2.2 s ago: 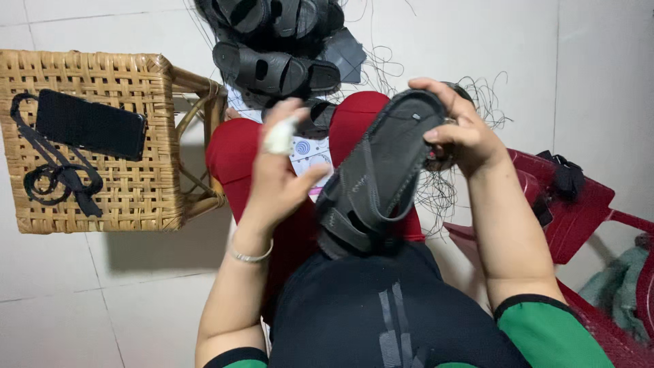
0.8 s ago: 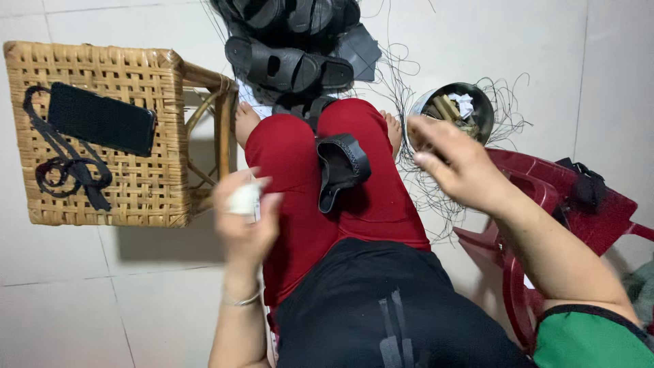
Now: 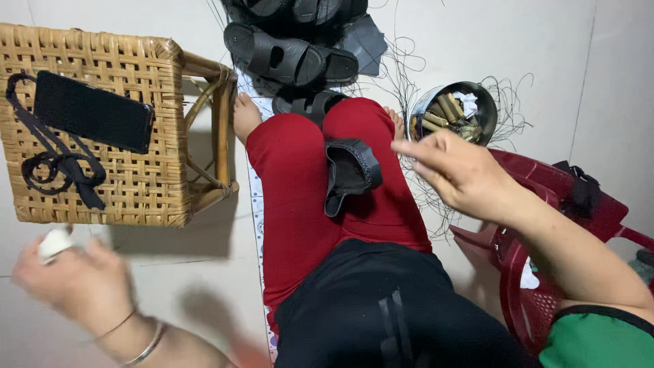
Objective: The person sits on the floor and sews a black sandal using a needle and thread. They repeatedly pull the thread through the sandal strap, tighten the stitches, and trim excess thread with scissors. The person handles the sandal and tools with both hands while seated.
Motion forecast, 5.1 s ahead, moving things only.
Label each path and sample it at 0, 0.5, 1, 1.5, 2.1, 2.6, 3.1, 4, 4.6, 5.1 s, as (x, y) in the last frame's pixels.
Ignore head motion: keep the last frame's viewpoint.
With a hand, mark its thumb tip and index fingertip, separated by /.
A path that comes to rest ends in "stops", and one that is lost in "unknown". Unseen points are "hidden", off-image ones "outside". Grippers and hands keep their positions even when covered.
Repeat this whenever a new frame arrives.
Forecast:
black slide sandal: (352, 176) (356, 168) (361, 162) (352, 158) (355, 157) (359, 160) (355, 158) (359, 168) stops
wooden-handled stitching needle: (417, 162) (399, 174) (383, 171) (375, 172) (379, 172) hidden hidden hidden hidden (406, 177)
black sewing thread: hidden hidden hidden (359, 175) (361, 173) hidden hidden (387, 187) (294, 171) (358, 165)
left hand: (93, 233)/(73, 223) (367, 205)/(344, 136) (375, 198)/(358, 139) (367, 196)/(354, 184) (358, 189)/(358, 165) (362, 188)/(360, 152) (360, 190)/(352, 151) (344, 171)/(341, 173) (214, 167)/(228, 176) (387, 244)/(394, 228)
right hand: (419, 173)/(393, 150) (409, 191)/(387, 184) (412, 184)/(393, 174) (381, 186)/(390, 173) (388, 182)/(382, 170) (406, 183)/(376, 169) (393, 182)/(367, 171) (404, 188)/(412, 212) (611, 66)/(599, 80) (391, 188)/(382, 158)

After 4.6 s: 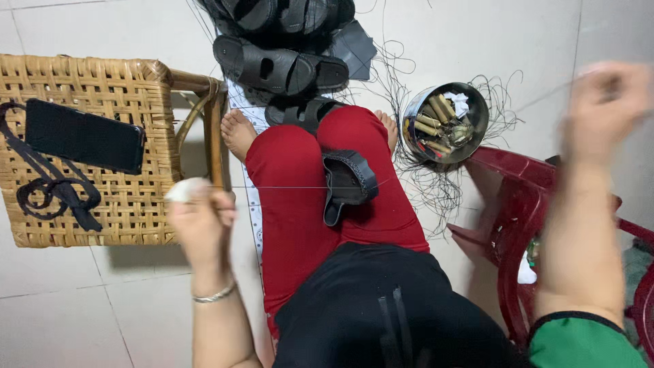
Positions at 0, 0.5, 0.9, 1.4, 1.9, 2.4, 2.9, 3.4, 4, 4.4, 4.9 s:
black slide sandal: (348, 184) (348, 184) (343, 173) (342, 171) (342, 171) (349, 163) (343, 166) (347, 168) (347, 171) (338, 171) (338, 171)
wooden-handled stitching needle: hidden (396, 189) (396, 190) (394, 193) (380, 182) (390, 177) (367, 177) (365, 177) (416, 180) stops
black sewing thread: (286, 187) (350, 180) (405, 173) hidden hidden hidden hidden hidden (380, 184) (352, 197) (290, 188)
left hand: (207, 187)/(221, 195) (379, 258)/(386, 241) (351, 199)/(324, 215) (361, 207)/(356, 190) (211, 189)/(198, 177) (375, 197)/(349, 151) (356, 198)/(340, 173) (357, 196)/(352, 177) (351, 186)/(350, 165) (349, 210)/(342, 185) (245, 185)/(245, 172)
right hand: (591, 70)/(580, 84) (382, 200)/(372, 171) (393, 172)/(385, 203) (359, 196)/(353, 198) (406, 191)/(372, 176) (423, 186)/(381, 172) (376, 186)/(368, 170) (391, 190)/(376, 176) (388, 192)/(396, 203) (359, 206)/(352, 198) (574, 63)/(576, 48)

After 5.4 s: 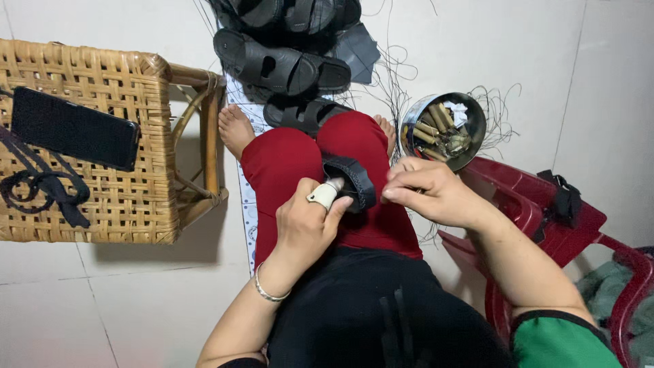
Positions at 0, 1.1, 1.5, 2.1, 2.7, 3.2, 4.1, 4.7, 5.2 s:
wooden-handled stitching needle: (415, 190) (380, 189) (387, 187) (369, 179) (367, 186) (435, 169) (571, 62) hidden hidden
black sewing thread: (382, 194) (279, 191) (256, 193) (256, 193) (266, 192) (382, 181) (290, 186) (346, 170) (394, 156)
left hand: (349, 206)/(338, 192) (222, 173)/(197, 165) (377, 213)/(350, 164) (375, 209)/(349, 161) (346, 199)/(345, 181) (339, 184)/(339, 160) (205, 186)/(204, 175) (361, 229)/(358, 195) (354, 194)/(337, 217)
right hand: (388, 200)/(381, 204) (403, 201)/(372, 185) (423, 196)/(377, 183) (371, 192)/(377, 180) (378, 196)/(382, 190) (426, 190)/(402, 167) (548, 49)/(541, 60) (383, 195)/(376, 186) (378, 165)/(377, 185)

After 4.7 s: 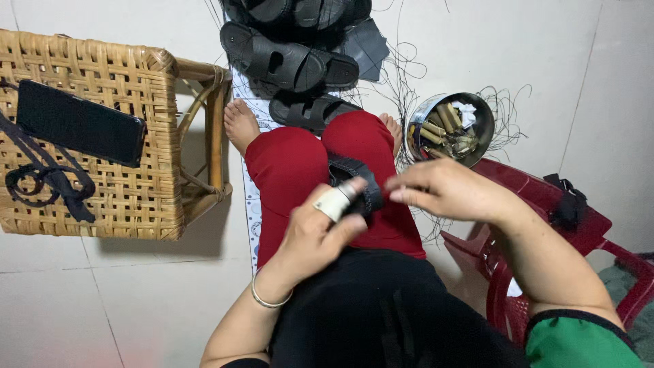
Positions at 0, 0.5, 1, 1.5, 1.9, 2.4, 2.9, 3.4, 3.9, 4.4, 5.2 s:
black slide sandal: (354, 182) (355, 179) (347, 198) (379, 197) (405, 260) (395, 229) (376, 213) (354, 180) (354, 186) (363, 185) (361, 177)
wooden-handled stitching needle: hidden hidden (404, 194) (453, 190) (496, 211) (491, 217) (478, 171) (451, 183) (427, 194) (405, 204) (390, 202)
black sewing thread: (353, 172) (402, 159) (433, 173) (472, 189) (510, 205) (394, 253) (301, 270) (286, 238) hidden hidden hidden
left hand: (367, 234)/(364, 198) (359, 196)/(342, 218) (306, 201)/(308, 198) (319, 202)/(295, 172) (399, 223)/(362, 233) (332, 286)/(329, 285) (212, 293)/(208, 284) (180, 293)/(175, 294) (306, 222)/(285, 200) (383, 234)/(365, 169) (373, 225)/(362, 215)
right hand: (390, 198)/(382, 188) (384, 167)/(383, 187) (362, 210)/(357, 184) (414, 204)/(408, 161) (475, 237)/(444, 181) (461, 222)/(475, 179) (471, 217)/(490, 183) (397, 208)/(414, 189) (428, 215)/(411, 188) (431, 217)/(408, 209) (399, 211)/(392, 196)

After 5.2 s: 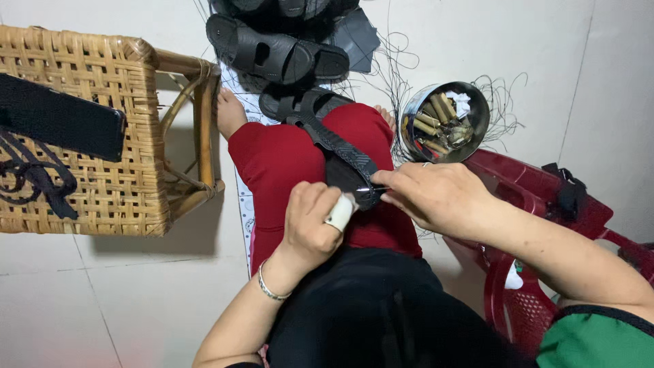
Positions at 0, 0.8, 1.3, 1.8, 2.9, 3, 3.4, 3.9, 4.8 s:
wooden-handled stitching needle: (376, 189) (411, 205) (437, 217) (609, 99) (442, 178) (423, 186) (410, 171) (395, 187) (368, 186)
black sewing thread: hidden hidden (396, 214) (291, 192) (402, 146) (370, 157) (277, 192) (265, 192) hidden
left hand: (360, 214)/(349, 204) (350, 199)/(346, 178) (336, 201)/(336, 191) (214, 196)/(213, 191) (351, 202)/(330, 210) (359, 204)/(351, 194) (133, 193)/(121, 200) (376, 211)/(349, 160) (355, 205)/(344, 192)
right hand: (386, 199)/(378, 184) (457, 214)/(419, 184) (405, 228)/(398, 241) (581, 80)/(577, 83) (404, 155)/(396, 184) (389, 187)/(381, 202) (416, 197)/(387, 169) (438, 195)/(379, 183) (379, 195)/(389, 187)

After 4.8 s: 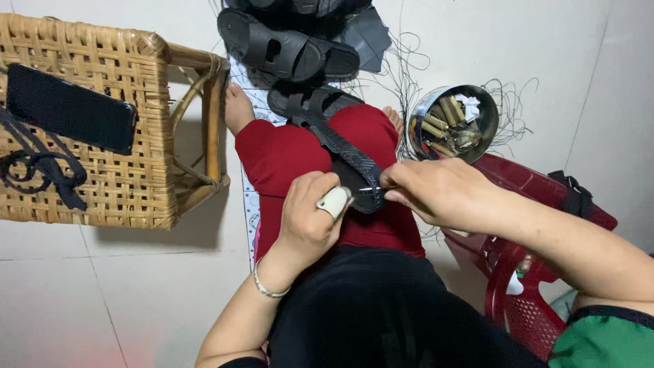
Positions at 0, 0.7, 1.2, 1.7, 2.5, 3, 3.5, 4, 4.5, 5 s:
wooden-handled stitching needle: (376, 189) (460, 177) (438, 215) (552, 96) hidden hidden (356, 164) (411, 191) (425, 213) (424, 221)
black sewing thread: hidden (405, 188) (396, 209) (306, 187) (384, 202) (416, 150) (290, 209) (305, 213) (317, 214) (286, 224)
left hand: (362, 208)/(352, 195) (354, 195)/(355, 176) (346, 196)/(340, 198) (242, 186)/(262, 198) (359, 215)/(333, 210) (352, 216)/(340, 211) (216, 222)/(227, 233) (259, 221)/(251, 215) (272, 215)/(263, 221) (391, 241)/(373, 188)
right hand: (387, 199)/(398, 191) (485, 211)/(423, 185) (405, 228)/(412, 243) (535, 84)/(528, 92) (393, 205)/(383, 211) (395, 160)/(392, 189) (355, 183)/(355, 153) (389, 191)/(392, 173) (430, 226)/(412, 211) (431, 237)/(408, 227)

